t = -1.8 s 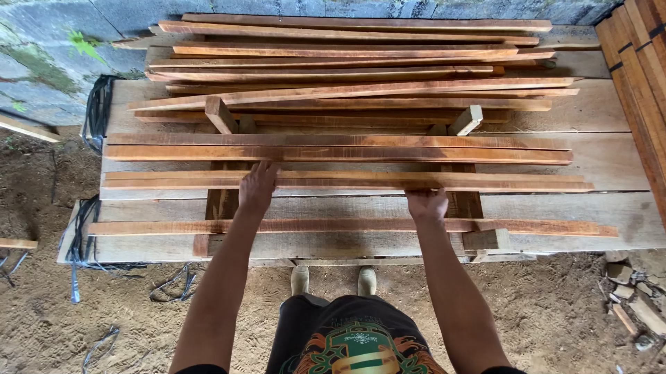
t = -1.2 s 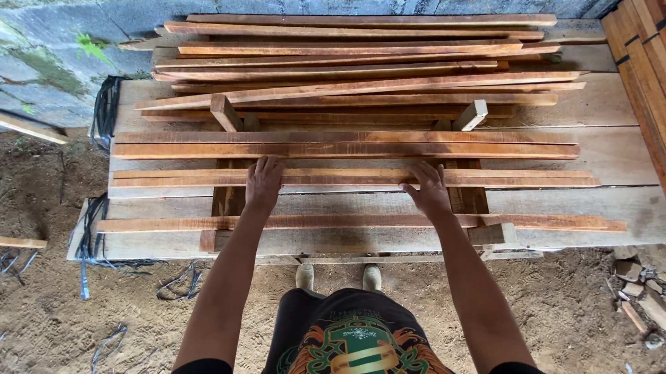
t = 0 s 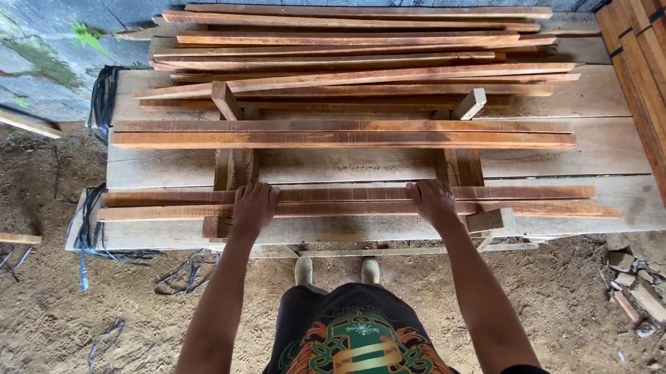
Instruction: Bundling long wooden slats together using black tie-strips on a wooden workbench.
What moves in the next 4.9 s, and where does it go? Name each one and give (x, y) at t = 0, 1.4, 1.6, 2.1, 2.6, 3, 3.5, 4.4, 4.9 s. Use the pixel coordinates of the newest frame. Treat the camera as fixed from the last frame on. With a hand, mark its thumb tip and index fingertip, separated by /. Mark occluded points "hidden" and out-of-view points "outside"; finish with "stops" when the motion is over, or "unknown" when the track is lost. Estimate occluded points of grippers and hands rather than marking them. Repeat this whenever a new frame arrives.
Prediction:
stacked pair of orange wooden slats: (343, 139) (343, 139) (345, 140) (353, 141) (354, 143) (345, 144) (349, 152) (340, 181) (340, 176)
left hand: (278, 189)/(270, 194) (273, 165)/(263, 186) (279, 144)/(277, 142) (287, 142)/(284, 132) (284, 150)/(286, 138) (277, 154)/(279, 138) (285, 162)/(280, 152) (278, 175)/(266, 180) (274, 168)/(266, 174)
right hand: (409, 187)/(418, 192) (415, 161)/(419, 175) (441, 138)/(434, 152) (452, 127)/(435, 137) (453, 139)/(441, 140) (396, 144)/(405, 125) (397, 160)/(408, 146) (399, 173)/(407, 175) (400, 169)/(408, 170)

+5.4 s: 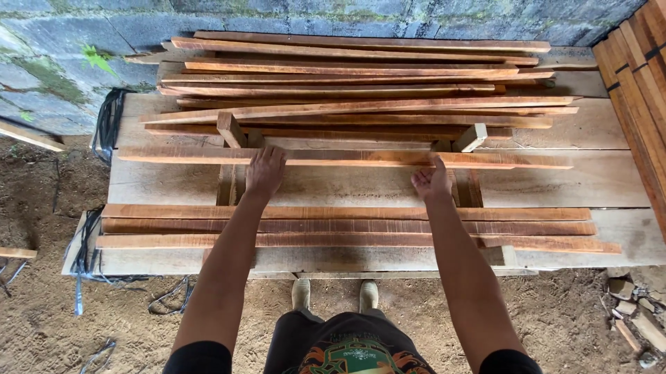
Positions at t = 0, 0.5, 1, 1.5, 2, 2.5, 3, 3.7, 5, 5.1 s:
stacked pair of uneven-length wooden slats: (344, 158) (351, 162) (347, 163) (350, 181) (350, 183) (345, 204) (337, 203) (334, 203) (295, 203) (295, 203)
left hand: (283, 160)/(281, 158) (291, 165)/(289, 155) (288, 167)/(287, 157) (287, 185)/(287, 181) (291, 178)/(282, 181) (288, 197)/(281, 200) (330, 209)/(323, 200) (332, 215)/(327, 190) (158, 250)/(163, 231) (139, 249)/(144, 229)
right hand: (440, 158)/(429, 171) (446, 160)/(433, 159) (404, 164)/(415, 153) (408, 187)/(422, 184) (407, 181)/(412, 182) (406, 199)/(414, 200) (338, 208)/(348, 200) (336, 202)/(345, 195) (210, 227)/(228, 194) (215, 227)/(222, 198)

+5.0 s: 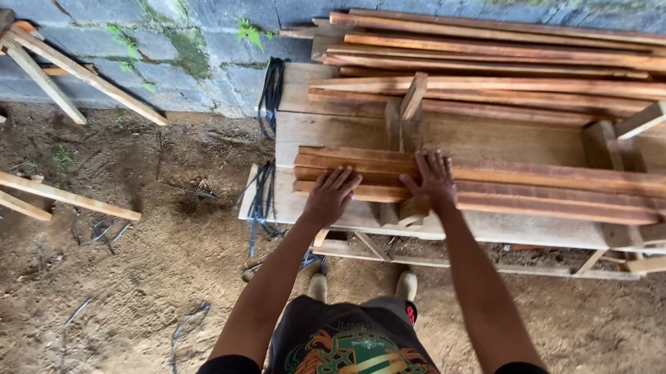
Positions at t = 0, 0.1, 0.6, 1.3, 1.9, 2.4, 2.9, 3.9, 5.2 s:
black plastic tie-strip: hidden hidden hidden (266, 192) (251, 174) (273, 147) (285, 154) (387, 145) (389, 153)
left hand: (353, 192)/(361, 175) (337, 188)/(343, 171) (317, 187)/(321, 168) (266, 198)/(263, 200) (250, 153)/(249, 151) (260, 179)/(262, 182) (261, 222)/(261, 220) (378, 171)/(385, 173) (401, 135)/(396, 137)
right hand: (401, 178)/(417, 151) (411, 177)/(417, 152) (349, 167)/(359, 147) (351, 169)/(359, 151) (341, 159)/(343, 157) (322, 43)/(314, 58) (314, 96)/(310, 103) (403, 111)/(394, 117) (398, 138)/(395, 136)

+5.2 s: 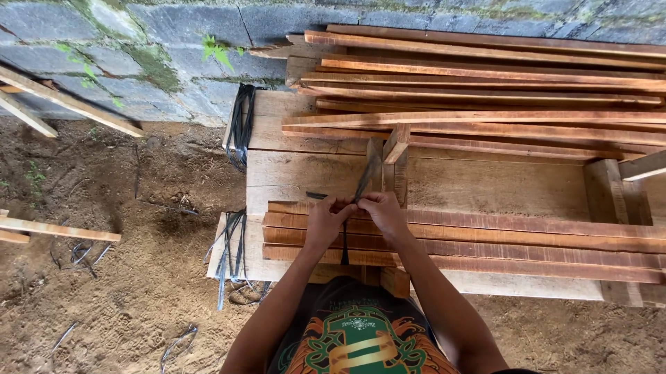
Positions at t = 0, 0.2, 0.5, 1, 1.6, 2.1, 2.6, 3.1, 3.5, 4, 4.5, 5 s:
left hand: (356, 203)/(351, 202) (352, 205)/(351, 204) (357, 213)/(359, 221) (345, 205)/(355, 216) (341, 211)/(343, 220) (345, 198)/(355, 211) (342, 215)/(343, 231) (345, 218)/(344, 236) (344, 217)/(345, 231) (342, 212)/(343, 230) (345, 212)/(340, 233) (345, 213)/(339, 225)
right hand: (355, 200)/(352, 195) (353, 204)/(350, 200) (358, 197)/(356, 199) (362, 214)/(351, 206) (360, 197)/(369, 198) (347, 165)/(347, 179) (335, 181)/(339, 190) (341, 184)/(342, 188) (338, 183)/(332, 190) (339, 178)/(337, 190) stops

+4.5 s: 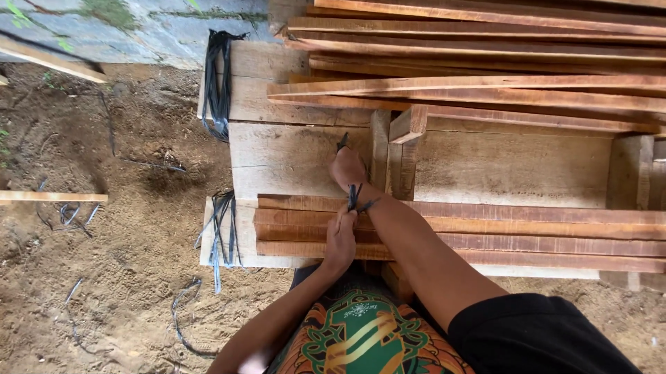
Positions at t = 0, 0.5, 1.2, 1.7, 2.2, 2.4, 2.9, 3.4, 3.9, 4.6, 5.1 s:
left hand: (350, 208)/(345, 231) (349, 205)/(343, 219) (342, 181)/(336, 192) (328, 166)/(328, 175) (331, 199)/(333, 197) (339, 201)/(339, 199) (340, 198)/(346, 201) (364, 194)/(352, 186) (359, 198)/(348, 196) (355, 191)/(350, 193) (354, 201)/(352, 192)
right hand: (333, 161)/(338, 172) (336, 159)/(340, 171) (372, 175)/(370, 184) (355, 210)/(352, 204) (357, 209)/(351, 199) (358, 208)/(351, 199) (356, 216)/(351, 202) (382, 197)/(371, 194) (346, 167)/(341, 158) (359, 201)/(353, 183) (361, 199)/(354, 187)

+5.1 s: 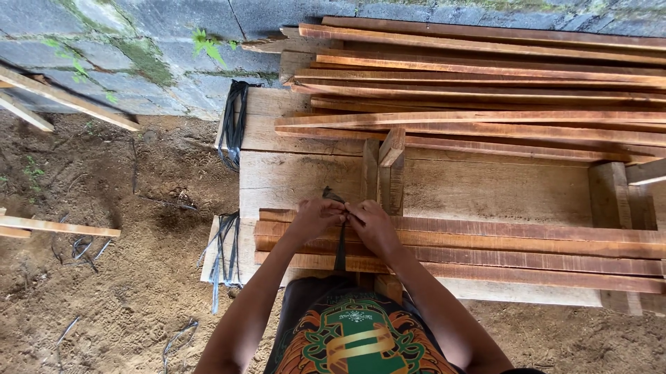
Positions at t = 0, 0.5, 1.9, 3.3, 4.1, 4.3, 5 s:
long pale reddish wooden slats: (481, 273) (481, 273) (481, 273) (461, 274) (452, 279) stops
black plastic tie-strip: (342, 223) (341, 222) (342, 225) (357, 213) stops
left hand: (344, 218)/(343, 210) (339, 216)/(330, 211) (338, 219)/(337, 218) (289, 241)/(280, 239) (266, 243)/(266, 241) (249, 252)/(251, 249) (212, 252)/(213, 251)
right hand: (351, 216)/(345, 205) (349, 212)/(344, 208) (343, 202)/(343, 196) (292, 248)/(307, 217) (305, 270)/(294, 228) (299, 271)/(294, 227) (294, 275)/(290, 231)

